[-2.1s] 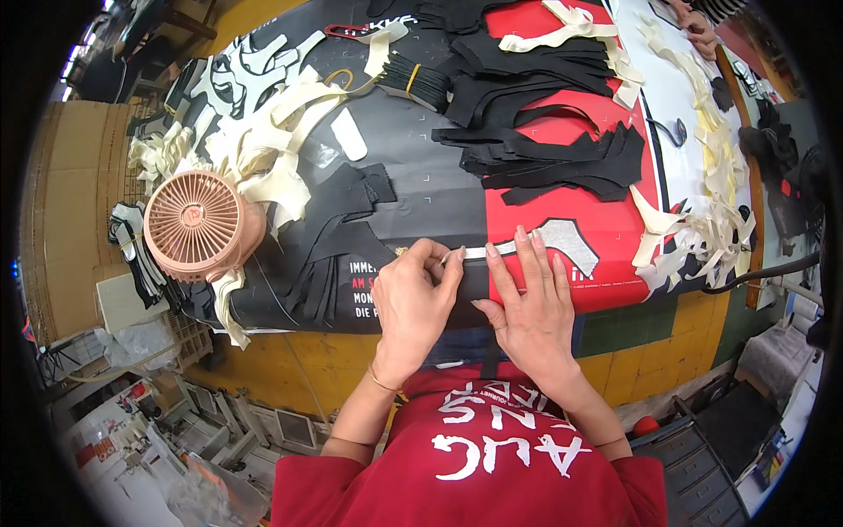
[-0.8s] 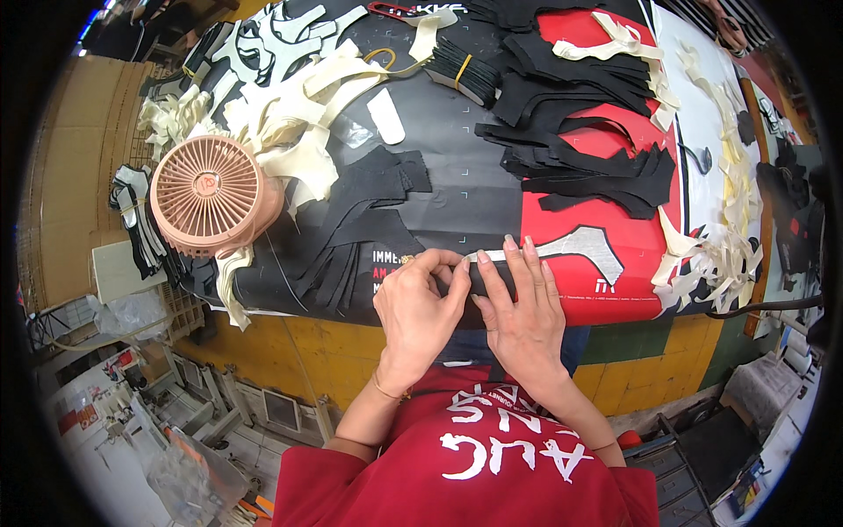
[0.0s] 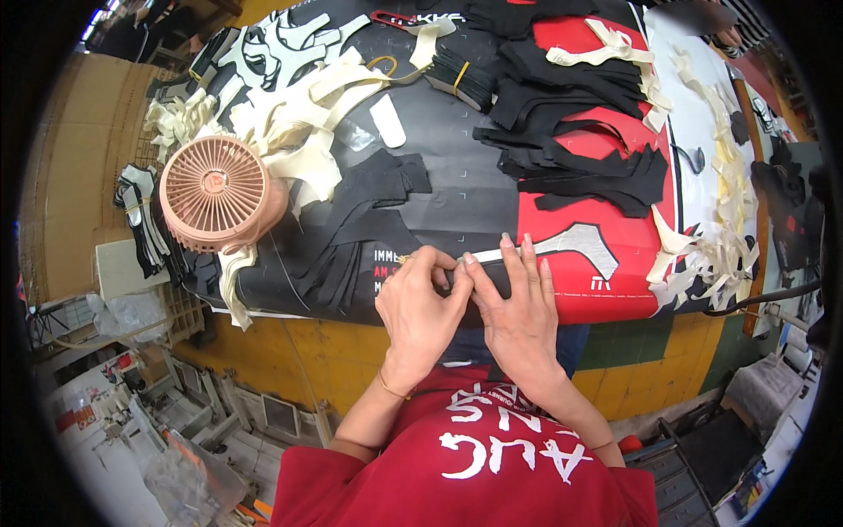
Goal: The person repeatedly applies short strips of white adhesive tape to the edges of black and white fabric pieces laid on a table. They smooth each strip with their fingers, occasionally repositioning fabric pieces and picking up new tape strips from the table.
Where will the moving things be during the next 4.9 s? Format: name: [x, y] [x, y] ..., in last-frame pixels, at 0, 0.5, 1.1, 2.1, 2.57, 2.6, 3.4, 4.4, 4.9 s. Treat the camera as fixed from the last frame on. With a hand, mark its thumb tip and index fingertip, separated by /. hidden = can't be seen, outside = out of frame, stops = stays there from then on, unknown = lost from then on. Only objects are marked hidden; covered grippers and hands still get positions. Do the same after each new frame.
black fabric piece with white backing: [564, 241] [561, 231] [548, 229] [547, 234] [553, 240] [555, 238] [557, 242] [561, 270] [284, 320]
left hand: [458, 268]/[447, 271] [436, 276]/[445, 253] [426, 259]/[438, 229] [430, 271]/[444, 243] [445, 269]/[453, 248] [445, 269]/[453, 248] [544, 300]/[534, 248] [557, 262]/[550, 243] [289, 322]/[274, 312]
right hand: [478, 296]/[468, 256] [478, 285]/[458, 247] [530, 257]/[553, 212] [530, 263]/[552, 223] [550, 265]/[564, 230] [550, 264]/[564, 230] [557, 260]/[571, 223] [593, 276]/[607, 238] [348, 257]/[330, 226]

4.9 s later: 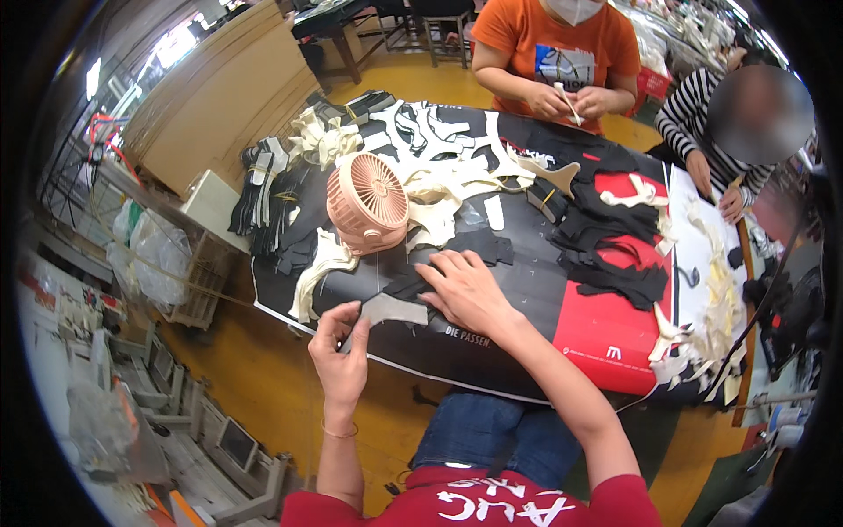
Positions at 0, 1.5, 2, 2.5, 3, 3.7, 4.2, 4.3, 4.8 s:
black fabric piece with white backing: [375, 310] hidden [400, 256] stops
single black fabric piece: hidden [459, 225] [600, 319] stops
cream Y-shaped strip: hidden hidden [729, 375] [747, 331] [781, 307] hidden hidden hidden hidden
left hand: [369, 319]/[361, 305] [442, 232]/[436, 222] [598, 310]/[606, 294] [681, 319]/[689, 310] [712, 337]/[716, 325] [571, 342]/[581, 333] [725, 350]/[713, 346] [724, 359]/[705, 350] [711, 264]/[710, 266]
right hand: [431, 296]/[428, 268] [626, 390]/[636, 381] [734, 370]/[731, 375] [741, 337]/[741, 344] [786, 318]/[784, 308] [743, 331]/[755, 326] [718, 372]/[709, 381] [719, 364]/[712, 369] [699, 363]/[710, 356]

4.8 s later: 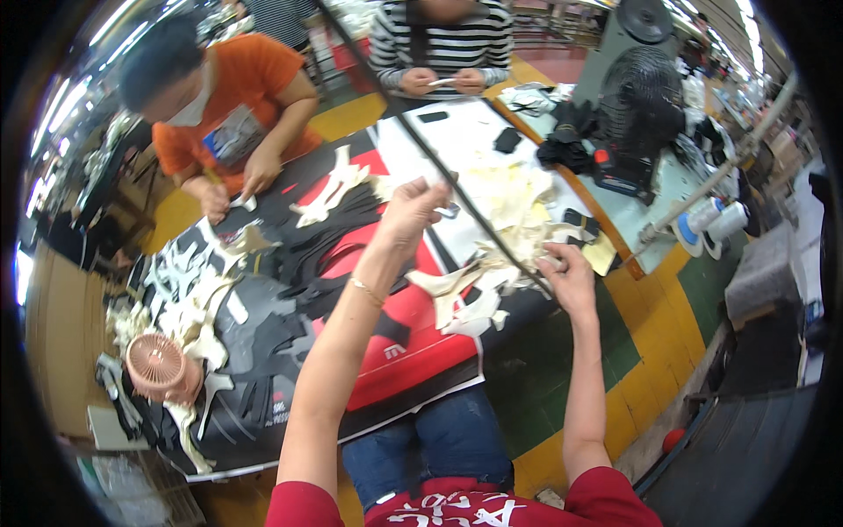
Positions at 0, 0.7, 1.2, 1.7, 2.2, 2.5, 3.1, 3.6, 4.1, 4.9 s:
white adhesive strip: [549, 258] [382, 395] [463, 356] [426, 358] [429, 360] [438, 364] [440, 367] [459, 366] [436, 360] [408, 324]
thick stack of black fabric pieces: [329, 292] [329, 292] [329, 292] [329, 292] [329, 292] [329, 292] [329, 292] [379, 265] [384, 272] [303, 259]
thin stack of black fabric pieces: [270, 358] [270, 358] [270, 358] [255, 356] [261, 356] [255, 358] [247, 356] stops
left hand: [449, 185]/[455, 185] [396, 403]/[403, 350] [325, 374]/[305, 347] [269, 372]/[248, 341] [264, 354]/[233, 342] [258, 348]/[218, 340] [361, 291]/[352, 243] [395, 293]/[368, 246] [390, 296]/[377, 259] [300, 235]/[293, 235]
right hand: [539, 264]/[547, 247] [388, 413]/[380, 366] [455, 373]/[452, 364] [430, 371]/[428, 363] [435, 370]/[433, 368] [440, 367]/[437, 364] [444, 370]/[439, 367] [464, 370]/[461, 370] [439, 359]/[439, 357] [411, 322]/[407, 323]

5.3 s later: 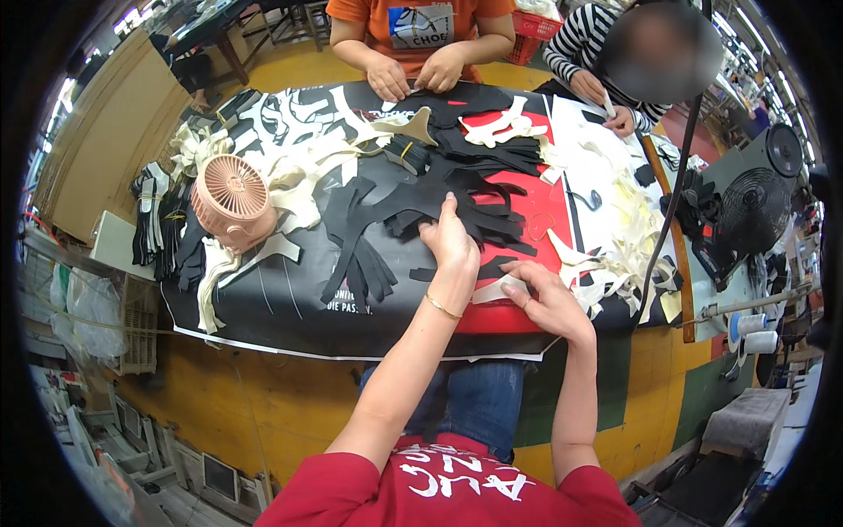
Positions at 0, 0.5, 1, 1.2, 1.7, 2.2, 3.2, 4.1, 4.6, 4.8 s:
single black fabric piece: [493, 267] [493, 267] [514, 280] [489, 286] [384, 274] [468, 273] [457, 283] [457, 277] [454, 273] [459, 266]
white adhesive strip: [506, 287] [537, 316] [554, 341] [546, 324] [442, 259] [534, 291] [466, 279] [466, 279] [464, 278] [471, 271]
left hand: [447, 193]/[434, 195] [492, 253]/[475, 226] [502, 284]/[495, 269] [475, 291]/[469, 272] [385, 259]/[375, 229] [446, 311]/[451, 281] [433, 341]/[441, 304] [433, 337]/[441, 300] [433, 338]/[443, 299] [462, 344]/[466, 288]
right hand: [507, 288]/[509, 280] [541, 318]/[535, 304] [558, 343]/[551, 335] [547, 325]/[542, 308] [449, 259]/[455, 258] [541, 287]/[545, 280] [467, 271]/[475, 272] [466, 275]/[477, 272] [464, 277]/[483, 254] [465, 275]/[485, 251]

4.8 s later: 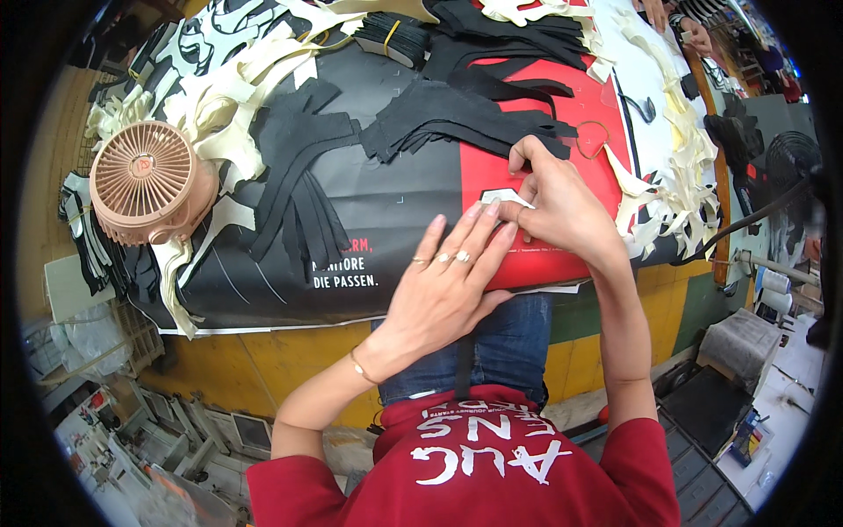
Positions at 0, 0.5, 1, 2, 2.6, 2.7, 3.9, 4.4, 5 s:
single black fabric piece: [486, 195] [454, 216] [461, 223] [454, 226] [446, 224] [446, 223] [495, 268] [460, 292] [187, 297]
white adhesive strip: [502, 200] [454, 218] [461, 224] [453, 227] [445, 225] [445, 224] [495, 268] [460, 292] [187, 297]
left hand: [495, 296]/[500, 228] [463, 303]/[447, 227] [476, 297]/[465, 221] [496, 304]/[492, 231] [505, 305]/[509, 231] [505, 303]/[509, 230] [474, 263]/[476, 242] [466, 284]/[457, 255] [188, 279]/[180, 261]
right hand: [494, 205]/[518, 170] [517, 232]/[527, 200] [515, 237]/[527, 202] [546, 223]/[566, 203] [549, 249]/[561, 226] [549, 252]/[561, 227] [506, 262]/[514, 253] [526, 281]/[523, 268] [477, 296]/[473, 269]

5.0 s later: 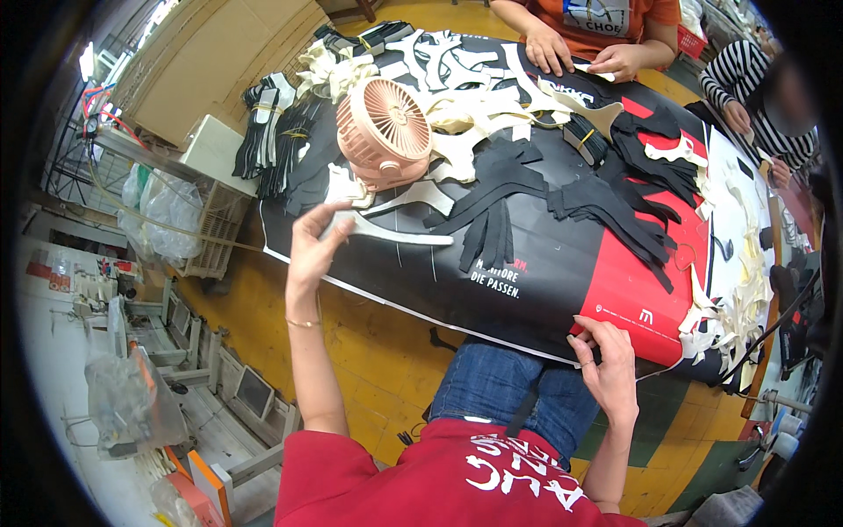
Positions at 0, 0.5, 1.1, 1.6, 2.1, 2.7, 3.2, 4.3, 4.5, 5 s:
pink desk fan: [385, 132] [385, 132] [379, 115] [375, 111] [390, 110] stops
single black fabric piece: [362, 227] [361, 194] stops
white adhesive strip: [362, 227] [361, 194] stops
cream adhesive strip with backing: hidden hidden hidden hidden hidden hidden [723, 368] [687, 305] [684, 306] [679, 308]
left hand: [352, 220]/[351, 204] [352, 186]/[331, 148] [401, 159]/[358, 124] [373, 149]/[328, 123] [618, 334]/[634, 309] [653, 341]/[665, 320] [678, 366]/[693, 354] [685, 285]/[686, 312] stops
right hand: [572, 342]/[579, 320] [582, 342]/[590, 323] [582, 343]/[590, 325] [597, 342]/[606, 329] [692, 299]/[704, 292] [732, 319]/[747, 310] [727, 371]/[731, 374] [685, 339]/[696, 330] [674, 326]/[689, 313] [675, 329]/[683, 318]

